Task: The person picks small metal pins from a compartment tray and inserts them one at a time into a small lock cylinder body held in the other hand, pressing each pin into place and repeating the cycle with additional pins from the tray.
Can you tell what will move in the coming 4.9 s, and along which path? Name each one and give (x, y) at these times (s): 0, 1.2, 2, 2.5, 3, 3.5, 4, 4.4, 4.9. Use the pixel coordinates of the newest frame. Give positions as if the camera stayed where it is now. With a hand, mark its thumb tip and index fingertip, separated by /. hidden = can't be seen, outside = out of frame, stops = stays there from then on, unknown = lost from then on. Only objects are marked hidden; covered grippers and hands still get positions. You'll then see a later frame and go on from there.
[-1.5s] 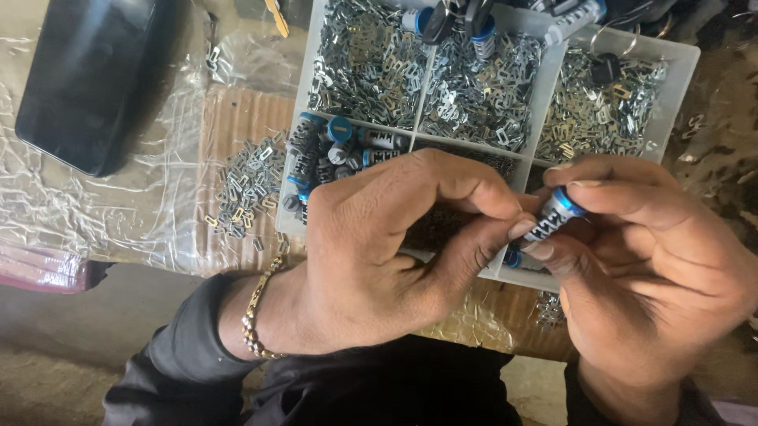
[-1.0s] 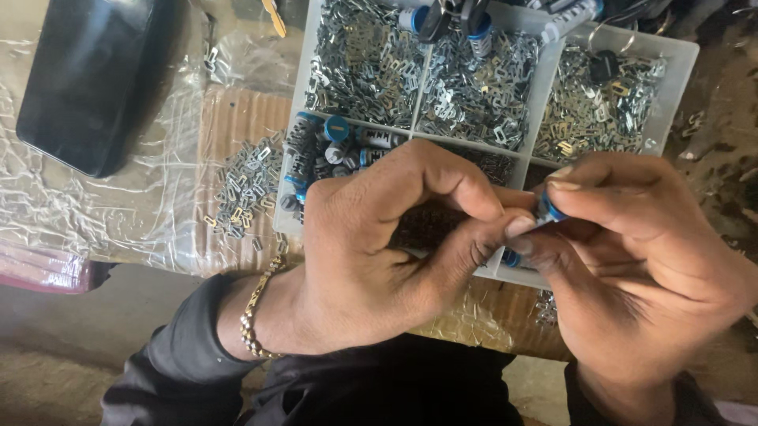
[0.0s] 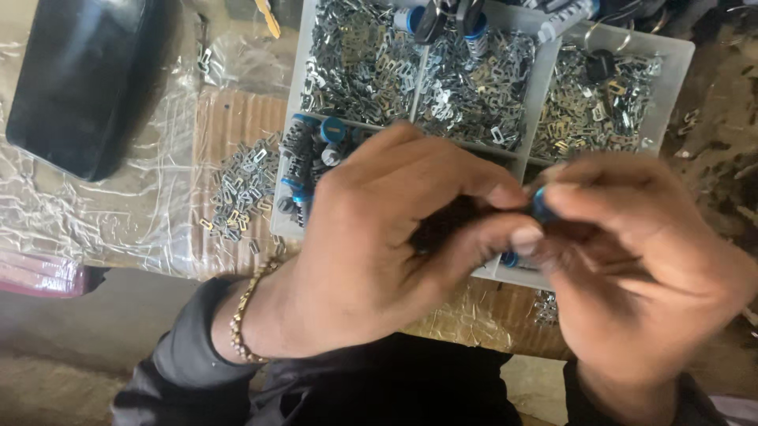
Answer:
grey lock cylinder with blue cap: (539, 206) (531, 216) (546, 224) (558, 202) (574, 395) (530, 388) (725, 405) (654, 331) (626, 396)
black-headed keys on a ring: hidden hidden hidden hidden hidden outside (623, 350) (591, 342) (591, 342)
left hand: (526, 226)/(510, 193) (512, 229)/(503, 207) (505, 236)/(497, 211) (506, 213)/(500, 187) outside (600, 323)/(647, 315) (548, 369)/(583, 349) (475, 331)/(486, 292) (497, 329)/(537, 294)
right hand: (532, 215)/(560, 179) (526, 217)/(557, 188) (536, 227)/(585, 204) (547, 208)/(599, 173) (549, 413)/(600, 400) (511, 408)/(552, 389) (677, 407)/outside (624, 350)/(688, 348) (604, 419)/(665, 408)

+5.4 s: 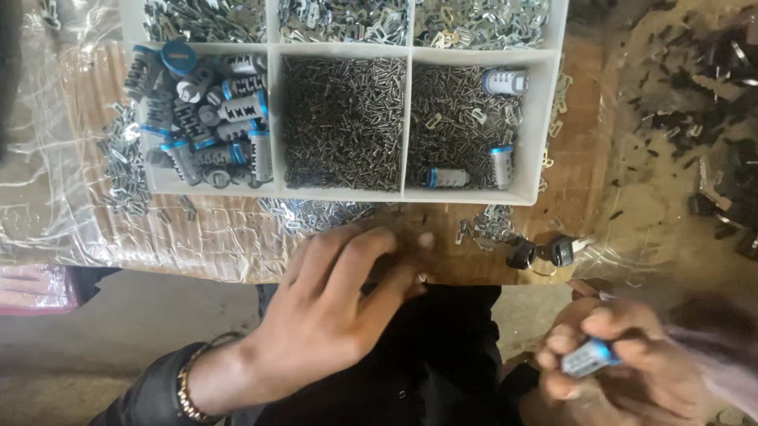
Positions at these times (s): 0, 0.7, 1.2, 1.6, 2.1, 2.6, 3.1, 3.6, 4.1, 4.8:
grey lock cylinder with blue cap: (587, 357) (489, 338) (450, 335) (453, 347) (419, 343) (404, 317) (413, 317) (386, 321) (373, 308) (370, 302)
left hand: (403, 292)/(415, 253) (394, 296)/(422, 262) (413, 354)/(413, 338) (414, 334)/(428, 304) (313, 318)/(306, 300) (284, 340)/(287, 308) (298, 331)/(309, 309) (338, 344)/(339, 337) (240, 291)/(224, 245) (247, 282)/(241, 277)
right hand: (578, 384)/(633, 340) (480, 365)/(515, 332) (449, 360)/(466, 323) (452, 359)/(464, 325) (413, 366)/(429, 325) (395, 341)/(413, 293) (405, 343)/(424, 295) (388, 328)/(399, 311) (374, 334)/(375, 286) (365, 329)/(379, 279)

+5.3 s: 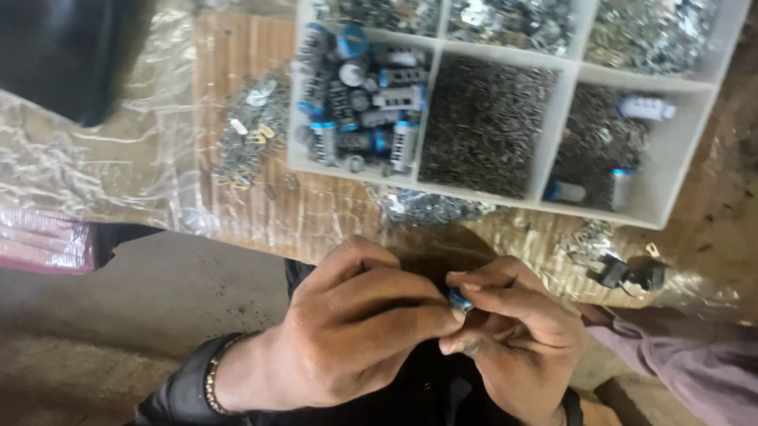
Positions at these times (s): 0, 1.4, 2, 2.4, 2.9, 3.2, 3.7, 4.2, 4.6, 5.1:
grey lock cylinder with blue cap: (459, 304) (500, 327) (478, 318) (478, 351) (505, 335) (486, 333) (488, 323) (464, 319) (465, 310) (496, 321)
left hand: (434, 326)/(440, 321) (338, 288)/(341, 260) (462, 341)/(468, 333) (483, 359)/(488, 319) (450, 276)/(466, 228) (405, 310)/(412, 294) (467, 338)/(471, 329) (315, 260)/(286, 222) (377, 309)/(386, 299) (401, 264)/(413, 262)
right hand: (454, 331)/(470, 291) (493, 354)/(517, 317) (471, 340)/(488, 304) (480, 369)/(494, 341) (490, 357)/(520, 318) (477, 353)/(502, 315) (480, 343)/(497, 305) (457, 345)/(475, 296) (456, 339)/(479, 293) (495, 348)/(508, 305)

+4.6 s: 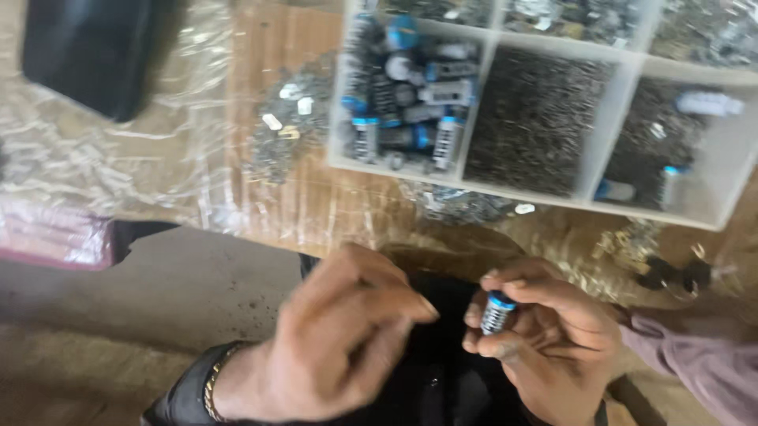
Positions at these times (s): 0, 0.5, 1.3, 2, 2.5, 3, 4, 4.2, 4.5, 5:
grey lock cylinder with blue cap: (496, 312) (530, 324) (653, 365) (477, 340) hidden hidden hidden hidden hidden hidden
grey lock cylinder with blue cap: (708, 104) (708, 104) (708, 104) (708, 104) (708, 104) outside (636, 119) (637, 122) (643, 118) (658, 110)
black-headed keys on a ring: (675, 276) (675, 276) (679, 281) (449, 367) hidden hidden hidden hidden hidden hidden
left hand: (407, 310)/(418, 301) (432, 264)/(448, 263) (610, 333)/(670, 299) (472, 344)/(476, 334) (549, 135)/(537, 122) (581, 103)/(565, 81) (581, 136)/(613, 107) (587, 120)/(618, 88) (568, 134)/(588, 103) (582, 129)/(583, 96)
right hand: (486, 341)/(511, 295) (528, 352)/(542, 308) (668, 402)/(678, 371) (513, 343)/(516, 332) (703, 144)/outside outside (622, 140)/(689, 75) (620, 143)/(685, 80) (622, 138)/(695, 71) (621, 143)/(718, 66)

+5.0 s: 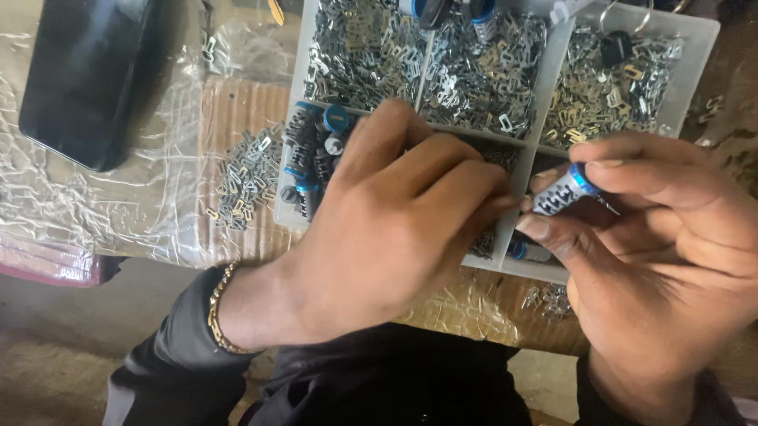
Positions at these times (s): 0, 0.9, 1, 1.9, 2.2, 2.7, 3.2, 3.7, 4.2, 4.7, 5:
grey lock cylinder with blue cap: (565, 191) (543, 209) (538, 211) (552, 197) (542, 219) (572, 182) (548, 205) (549, 221) (554, 190) (551, 207) (549, 218)
left hand: (502, 203)/(496, 177) (502, 222)/(498, 204) (498, 222)/(495, 206) (506, 209)/(503, 176) (522, 218)/(492, 195) (497, 189)/(483, 174) (506, 219)/(481, 204) (513, 227)/(490, 203) (531, 182)/(512, 164) (499, 217)/(496, 197) (526, 230)/(517, 205)
right hand: (539, 215)/(606, 160) (538, 223)/(572, 194) (529, 226)/(566, 197) (540, 218)/(586, 165) (540, 232)/(579, 201) (540, 207)/(610, 151) (545, 220)/(581, 182) (522, 229)/(574, 193) (531, 207)/(576, 160) (548, 218)/(586, 180) (536, 213)/(578, 188)

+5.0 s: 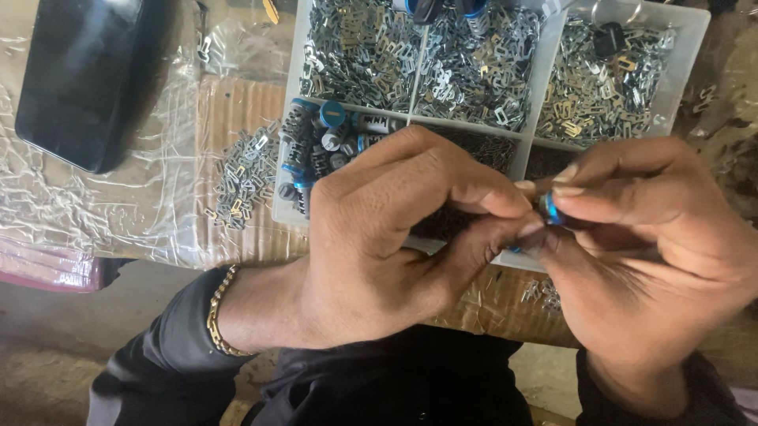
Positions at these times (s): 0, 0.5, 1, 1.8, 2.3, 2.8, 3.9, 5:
grey lock cylinder with blue cap: (546, 209) (558, 180) (557, 178) (542, 200) (572, 175) (693, 336) (545, 373) (630, 404)
left hand: (523, 221)/(513, 196) (503, 232)/(506, 209) (481, 177)/(503, 154) (495, 225)/(480, 198) outside unknown
right hand: (532, 205)/(574, 179) (541, 202)/(596, 155) (535, 204)/(601, 155) (540, 204)/(580, 174) (554, 192)/(604, 155) (641, 346)/(715, 305) (523, 387)/(567, 373) outside/(674, 404)

